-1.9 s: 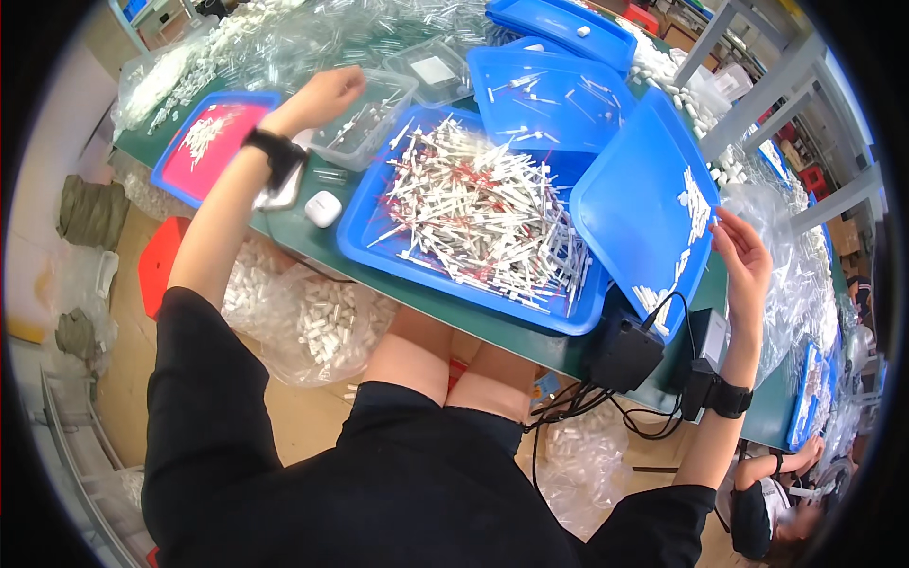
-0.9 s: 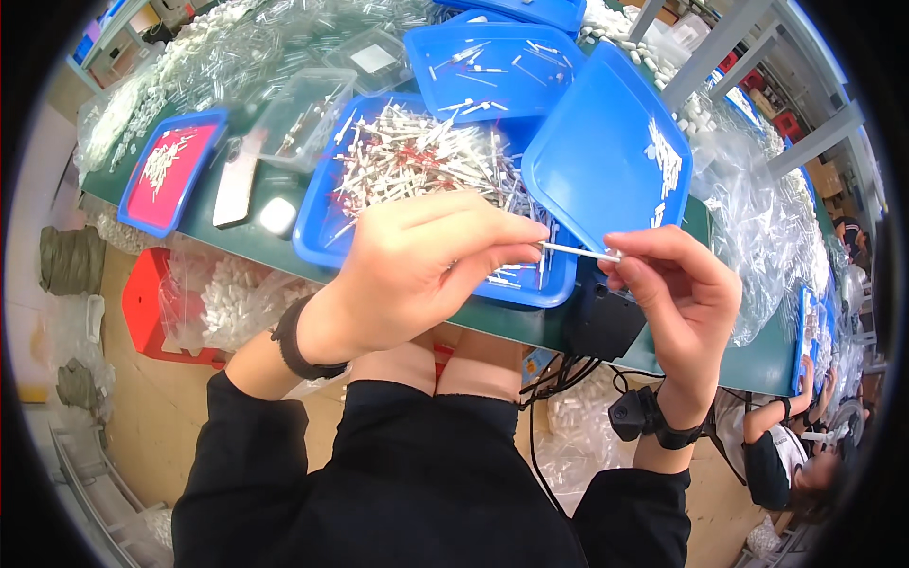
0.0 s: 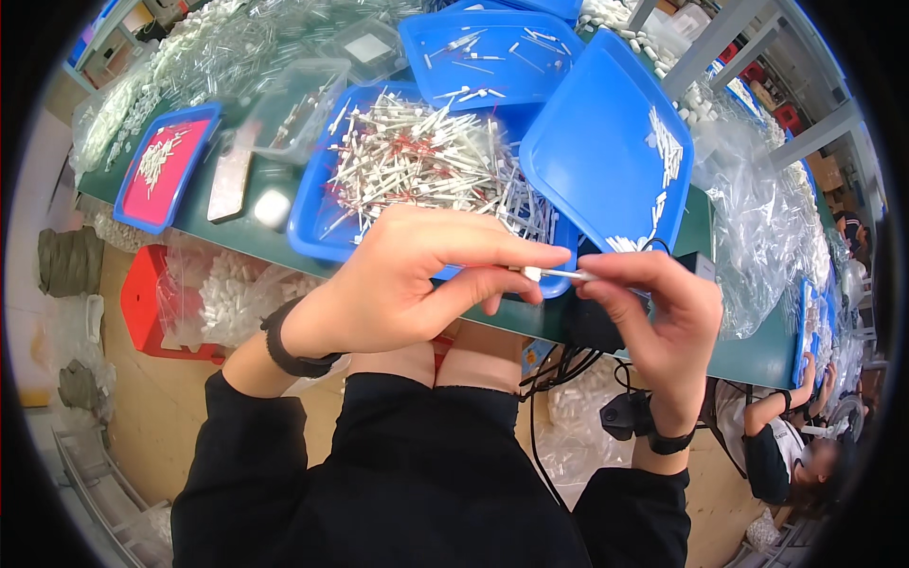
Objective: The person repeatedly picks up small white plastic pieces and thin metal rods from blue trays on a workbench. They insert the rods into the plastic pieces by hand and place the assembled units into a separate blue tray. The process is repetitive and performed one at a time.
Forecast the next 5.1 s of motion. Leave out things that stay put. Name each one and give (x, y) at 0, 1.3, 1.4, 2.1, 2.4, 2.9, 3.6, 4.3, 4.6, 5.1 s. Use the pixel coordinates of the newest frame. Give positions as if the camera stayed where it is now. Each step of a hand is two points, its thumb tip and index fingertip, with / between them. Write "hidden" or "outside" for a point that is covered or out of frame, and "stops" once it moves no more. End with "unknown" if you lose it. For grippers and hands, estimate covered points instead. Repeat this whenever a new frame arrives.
thin metal rod with white collar: hidden hidden hidden (315, 57) (415, 124) (562, 246) (551, 271) (532, 280) (517, 270) hidden
white plastic tube: hidden hidden hidden (651, 174) (689, 168) (607, 255) (590, 280) (550, 278) (537, 271) hidden
left hand: (504, 293)/(553, 256) (318, 101)/(322, 90) (320, 101)/(325, 91) (308, 47)/(315, 45) (407, 145)/(434, 133) (525, 245)/(558, 233) (527, 268)/(569, 244) (500, 277)/(526, 264) (487, 264)/(509, 255) (311, 96)/(309, 93)
right hand: (597, 282)/(595, 258) (658, 179)/(663, 169) (660, 178)/(665, 168) (661, 183)/(663, 178) (689, 183)/(691, 174) (631, 276)/(621, 273) (586, 283)/(587, 269) (555, 282)/(563, 268) (529, 280)/(529, 232) (665, 206)/(673, 205)

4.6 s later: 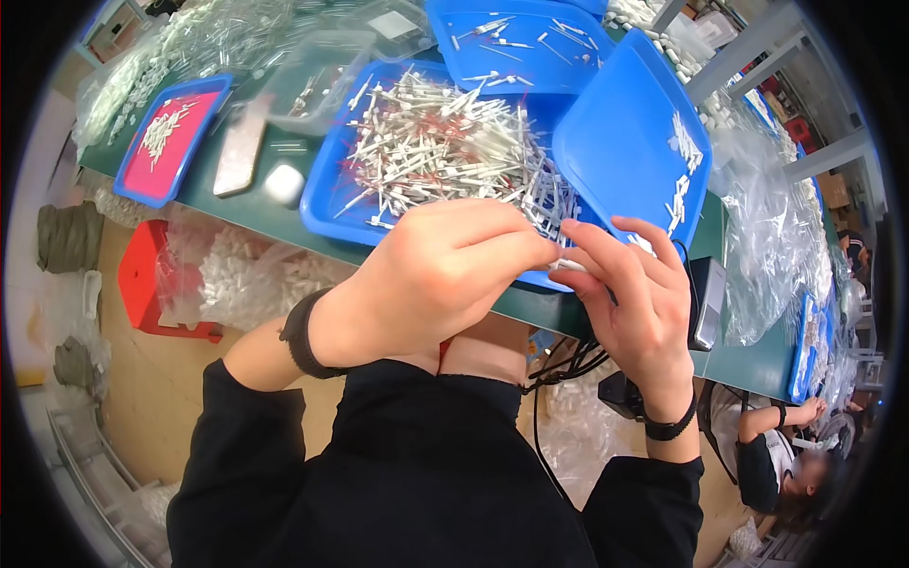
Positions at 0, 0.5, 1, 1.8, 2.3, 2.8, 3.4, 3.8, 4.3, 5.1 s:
thin metal rod with white collar: hidden hidden (307, 51) (540, 212) (571, 266) (562, 279) (542, 252) hidden hidden hidden
white plastic tube: hidden hidden (694, 189) (600, 248) (591, 265) (578, 281) (557, 255) hidden hidden hidden
left hand: (520, 255)/(547, 247) (330, 70)/(327, 67) (313, 57)/(306, 49) (550, 228)/(548, 205) (555, 269)/(578, 254) (532, 269)/(560, 259) (502, 235)/(530, 227) (340, 62)/(332, 64) (332, 86)/(326, 94) (316, 62)/(310, 64)
right hand: (559, 275)/(568, 226) (681, 210)/(688, 209) (696, 196)/(698, 186) (625, 279)/(619, 253) (610, 270)/(617, 259) (595, 282)/(605, 275) (563, 278)/(576, 236) (693, 201)/(699, 194) (677, 208)/(676, 199) (687, 191)/(689, 185)

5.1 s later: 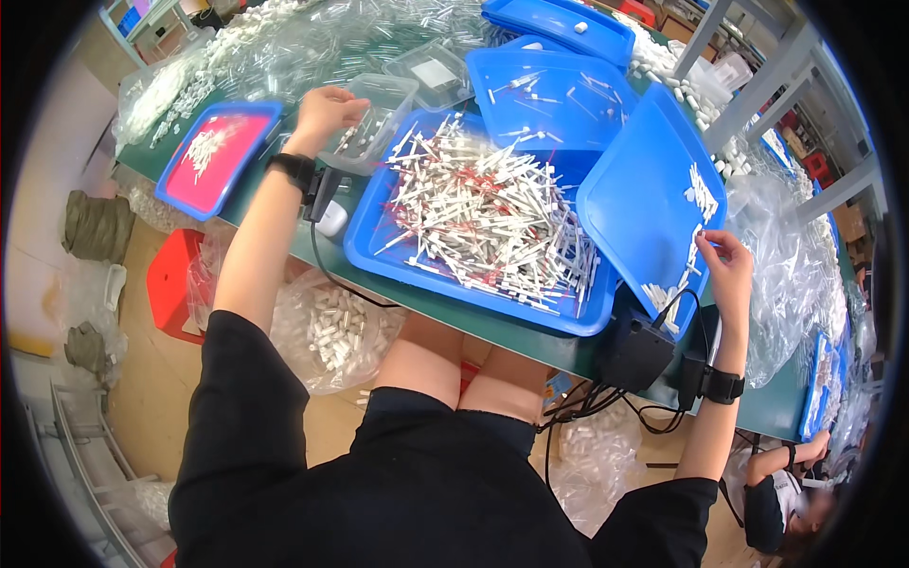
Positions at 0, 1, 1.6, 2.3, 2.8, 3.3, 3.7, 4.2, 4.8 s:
thin metal rod with white collar: (355, 102) (578, 266) (588, 302) hidden hidden hidden hidden hidden hidden
white plastic tube: (703, 236) (616, 293) (603, 310) hidden hidden hidden hidden hidden hidden
thin metal rod with white collar: hidden hidden hidden hidden hidden (605, 251) (591, 279) (581, 288) (603, 315)
white plastic tube: hidden hidden hidden hidden hidden (632, 260) (633, 294) (626, 308) (614, 322)
left hand: (364, 102)/(358, 102) (559, 267)/(557, 246) (561, 302)/(569, 296) (363, 130)/(359, 129) (347, 87)/(347, 85) (549, 245)/(595, 234) (577, 279)/(589, 269) (571, 289)/(583, 276) (574, 309)/(590, 299)
right hand: (702, 241)/(705, 235) (635, 314)/(629, 291) (598, 313)/(615, 283) (689, 260)/(698, 258) (737, 233)/(728, 245) (660, 281)/(651, 260) (659, 308)/(651, 287) (656, 325)/(642, 308) (616, 332)/(628, 315)

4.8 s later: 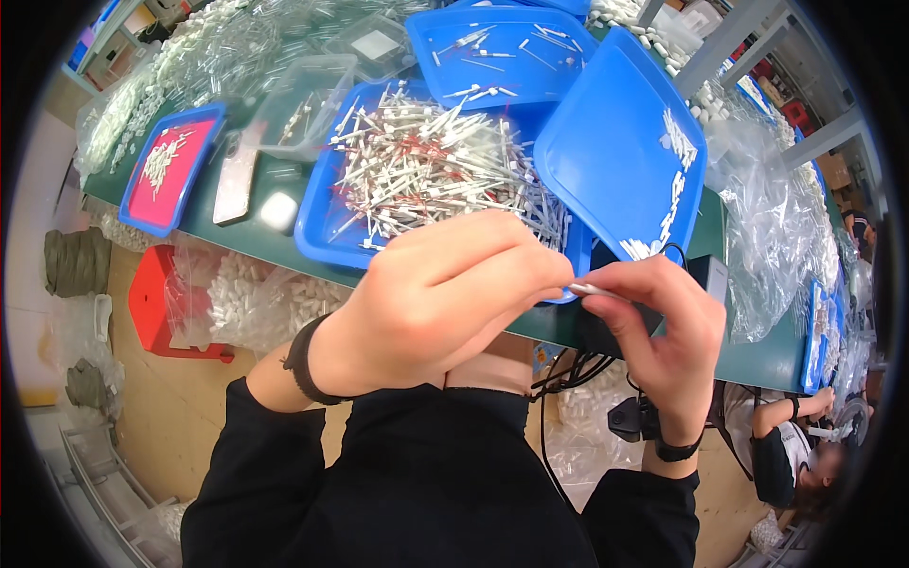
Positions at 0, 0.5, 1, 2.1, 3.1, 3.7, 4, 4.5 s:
thin metal rod with white collar: hidden hidden hidden (316, 100) (542, 283) (551, 298) hidden hidden
white plastic tube: hidden hidden hidden (717, 188) (573, 284) (560, 304) hidden hidden
left hand: (535, 281)/(551, 269) (523, 284)/(538, 271) (379, 125)/(379, 106) (335, 112)/(338, 99) (534, 287)/(549, 263) (529, 289)/(538, 291) (533, 291)/(539, 297) (385, 106)/(388, 98)
right hand: (591, 300)/(602, 280) (569, 298)/(589, 277) (686, 182)/(688, 173) (721, 208)/(717, 183) (596, 291)/(604, 282) (577, 313)/(583, 292) (568, 310)/(578, 290) (689, 190)/(695, 172)

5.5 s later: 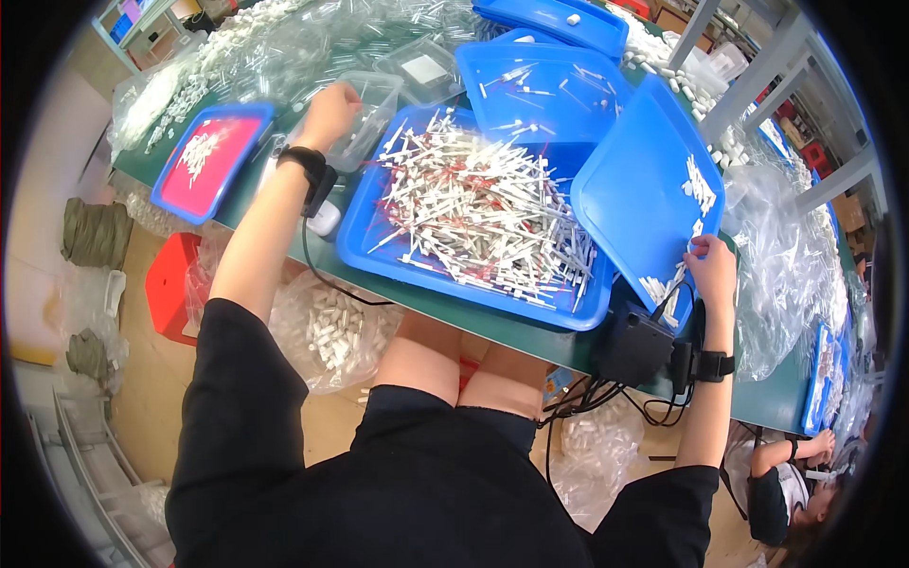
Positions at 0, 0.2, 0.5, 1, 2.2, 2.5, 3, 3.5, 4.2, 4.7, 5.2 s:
thin metal rod with white collar: hidden hidden (313, 54) (569, 192) (593, 285) (583, 300) (576, 309) hidden hidden hidden hidden
white plastic tube: hidden (695, 245) (727, 227) (644, 272) (610, 292) (598, 311) (590, 317) hidden hidden hidden hidden
thin metal rod with white collar: hidden hidden hidden hidden hidden hidden hidden hidden hidden (385, 91) (565, 259)
white plastic tube: hidden hidden hidden hidden hidden hidden hidden hidden hidden (732, 240) (613, 285)
left hand: (359, 106)/(356, 103) (357, 97)/(350, 95) (334, 54)/(334, 53) (530, 146)/(572, 121) (576, 299)/(587, 271) (561, 303)/(564, 289) (556, 305)/(561, 295) (434, 115)/(432, 114) (363, 106)/(355, 102) (392, 96)/(384, 86) (534, 247)/(553, 244)
right hand: (693, 252)/(698, 241) (696, 248)/(699, 237) (730, 237)/(729, 219) (644, 287)/(640, 267) (621, 304)/(613, 299) (606, 315)/(610, 305) (588, 318)/(600, 293) (692, 229)/(695, 216) (684, 267)/(689, 265) (737, 251)/(737, 237) (629, 306)/(633, 281)

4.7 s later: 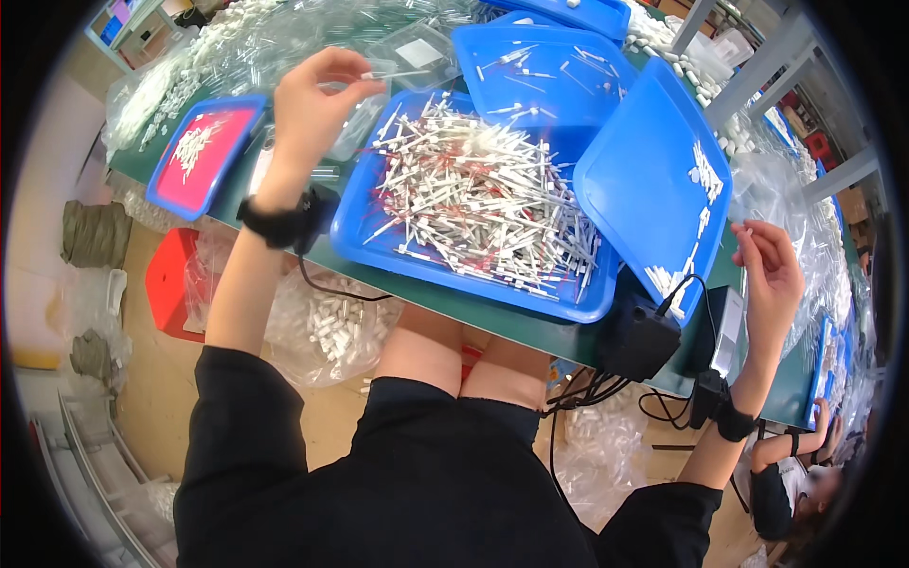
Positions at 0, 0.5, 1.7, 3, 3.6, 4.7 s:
thin metal rod with white collar: (369, 77) (565, 251) (574, 304) hidden hidden hidden
white plastic tube: (740, 227) (617, 279) (616, 325) hidden hidden hidden
left hand: (377, 81)/(368, 71) (531, 238)/(551, 235) (540, 291)/(558, 288) (490, 182)/(504, 161) (333, 99)/(334, 99) (502, 238)/(516, 221)
right hand: (745, 239)/(745, 224) (634, 301)/(639, 274) (641, 348)/(632, 326) (693, 220)/(694, 188) (693, 253)/(702, 250) (700, 248)/(703, 241)

